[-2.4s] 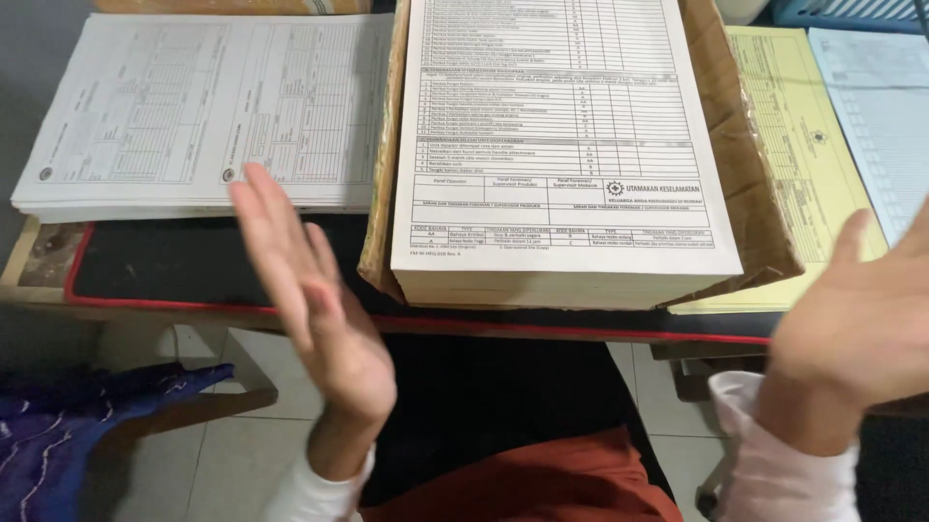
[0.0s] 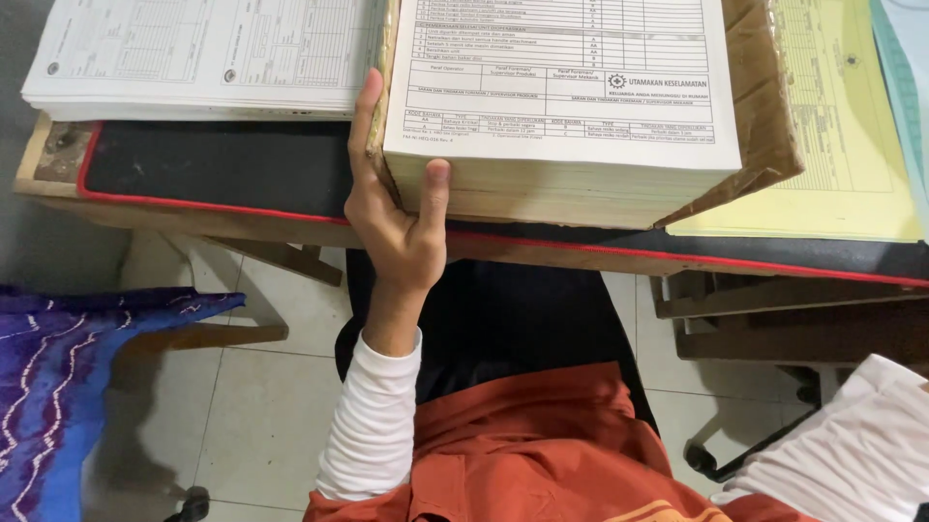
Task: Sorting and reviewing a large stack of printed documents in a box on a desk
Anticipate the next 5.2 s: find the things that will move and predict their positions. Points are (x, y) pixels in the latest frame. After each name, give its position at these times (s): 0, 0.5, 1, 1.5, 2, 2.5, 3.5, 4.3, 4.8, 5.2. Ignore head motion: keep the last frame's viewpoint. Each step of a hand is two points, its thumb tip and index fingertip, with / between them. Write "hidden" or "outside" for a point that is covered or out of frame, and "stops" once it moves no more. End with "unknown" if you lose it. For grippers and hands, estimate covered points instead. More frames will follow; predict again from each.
pale blue grid sheet: hidden hidden (832, 59) (591, 3) (553, 1) (560, 7) (567, 31) (567, 31) (567, 31) hidden
yellow printed form: (839, 109) (839, 109) (839, 109) (839, 109) (839, 109) (839, 109) (836, 76) (884, 75) (630, 34) (541, 40)
left hand: (436, 162)/(369, 90) (434, 163)/(373, 92) (437, 158)/(372, 87) (431, 158)/(368, 90) (406, 203)/(361, 89) (400, 147)/(368, 84) (420, 171)/(370, 84) (432, 161)/(373, 80) (431, 166)/(371, 85) (425, 201)/(363, 86)

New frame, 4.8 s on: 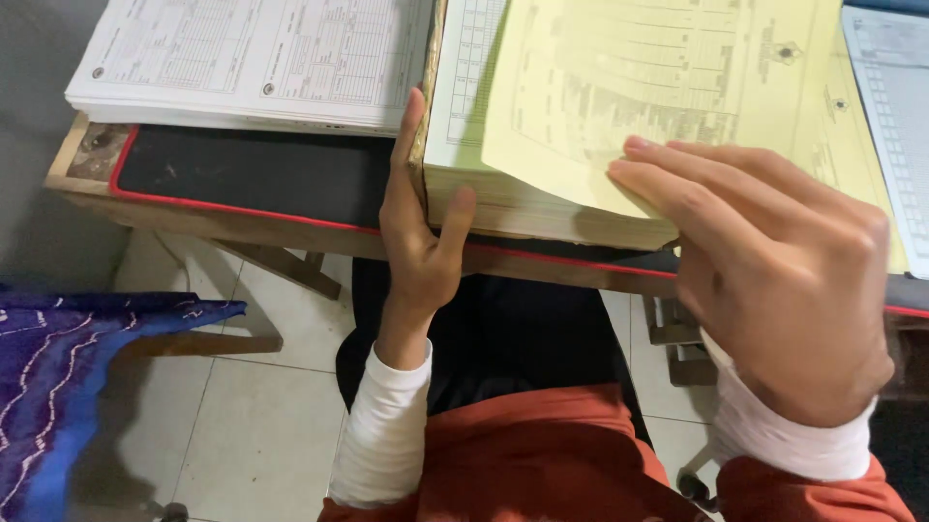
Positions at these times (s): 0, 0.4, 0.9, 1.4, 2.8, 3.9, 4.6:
yellow printed form: (660, 73) (582, 73) (589, 77) (591, 81) (591, 81) (591, 81) hidden
white form with logos: (254, 46) (254, 46) (254, 46) (254, 46) (663, 159) (569, 94) (599, 79)
left hand: (463, 182)/(413, 106) (462, 214)/(404, 106) (444, 174)/(412, 109) (372, 182)/(388, 100) (602, 240)/(594, 255) (591, 219)/(628, 205) (611, 226)/(606, 159)
right hand: (725, 188)/(617, 176) (556, 233)/(556, 159) (621, 224)/(756, 112) (694, 198)/(749, 157) (736, 217)/(808, 175) (744, 273)/(801, 169) (707, 256)/(799, 177)

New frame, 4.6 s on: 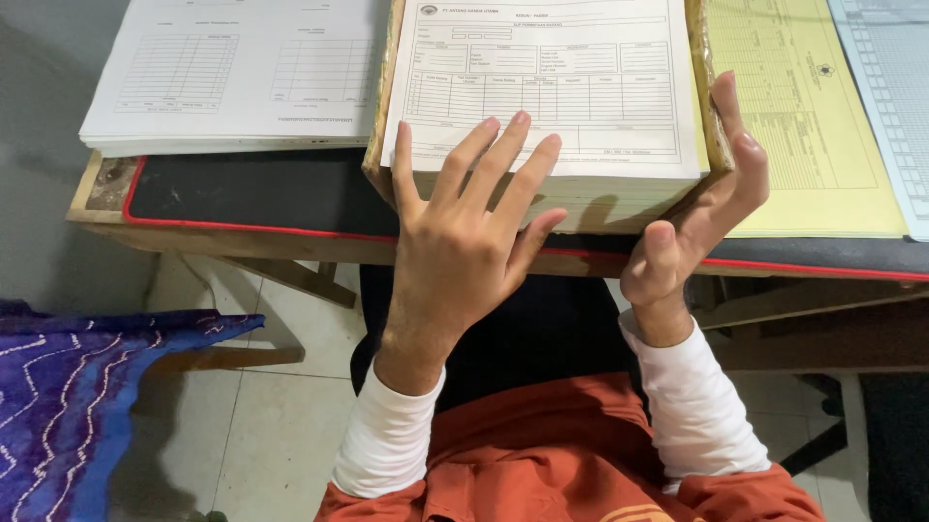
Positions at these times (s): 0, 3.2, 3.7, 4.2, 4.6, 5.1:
pale blue grid sheet: (893, 101) hidden hidden (764, 108) (668, 99) (584, 88)
left hand: (569, 203)/(556, 138) (407, 182)/(388, 120) (405, 185)/(389, 121) (411, 181)/(394, 120) (393, 195)/(395, 122) (432, 203)/(357, 135)

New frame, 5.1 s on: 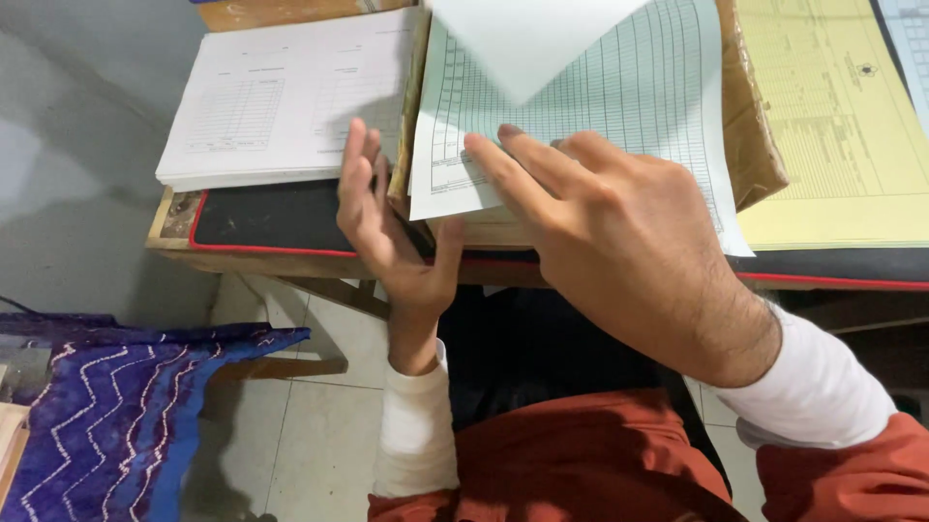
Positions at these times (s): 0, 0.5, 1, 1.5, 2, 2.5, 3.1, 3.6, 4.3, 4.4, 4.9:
pale blue grid sheet: (588, 101) (556, 98) (554, 84) (546, 96) (546, 96) (546, 96) (546, 96) (546, 96) hidden hidden hidden
yellow printed form: (830, 116) (830, 116) (830, 116) (830, 116) (830, 116) (804, 123) (863, 135) (630, 114) (518, 99) (520, 100) (534, 101)
left hand: (446, 217)/(376, 157) (399, 187)/(421, 183) (445, 214)/(364, 125) (429, 202)/(404, 149) (428, 218)/(399, 149) (429, 216)/(402, 150) (428, 220)/(400, 151) (426, 219)/(399, 151) (406, 230)/(379, 136) (411, 227)/(387, 136) (422, 197)/(395, 140)
right hand: (559, 185)/(483, 143) (574, 218)/(605, 129) (629, 200)/(713, 92) (706, 236)/(820, 91) (743, 214)/(802, 129) (767, 202)/(804, 133) (921, 157)/outside (825, 164)/(745, 148) (529, 195)/(529, 140) (573, 193)/(601, 114) (619, 192)/(708, 118)

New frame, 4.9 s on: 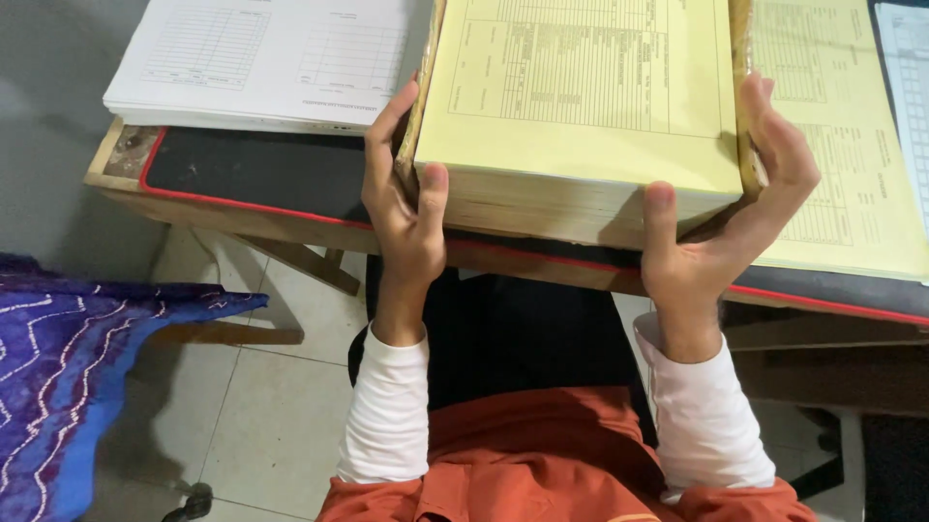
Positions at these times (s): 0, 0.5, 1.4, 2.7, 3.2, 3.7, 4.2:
white form with two tables: (273, 51) (273, 51) (272, 146) (596, 62) (602, 58) (606, 59) (595, 71)
left hand: (437, 163)/(411, 97) (436, 205)/(409, 130) (390, 181)/(388, 170) (713, 228)/(739, 210) (694, 254)/(658, 173) (525, 220)/(438, 149) (442, 167)/(427, 89)
right hand: (656, 184)/(764, 116) (671, 194)/(748, 133) (686, 200)/(769, 136) (811, 218)/(837, 108) (736, 230)/(819, 121) (754, 227)/(888, 121) (695, 217)/(774, 111)

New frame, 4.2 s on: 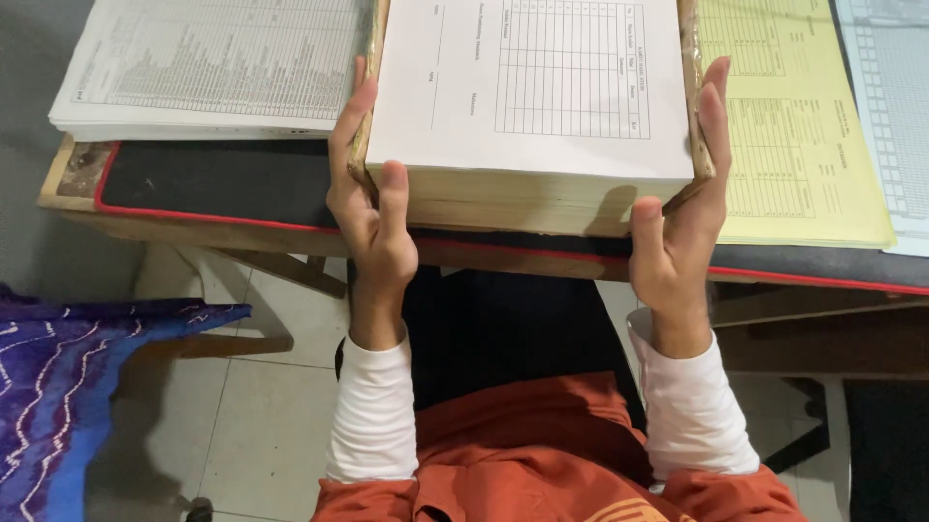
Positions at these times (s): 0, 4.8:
white form with two tables: (530, 61) (470, 85)
pale blue grid sheet: (893, 109) (653, 131)
left hand: (389, 167)/(370, 88) (386, 183)/(359, 108)
right hand: (647, 202)/(716, 90) (751, 250)/(741, 211)

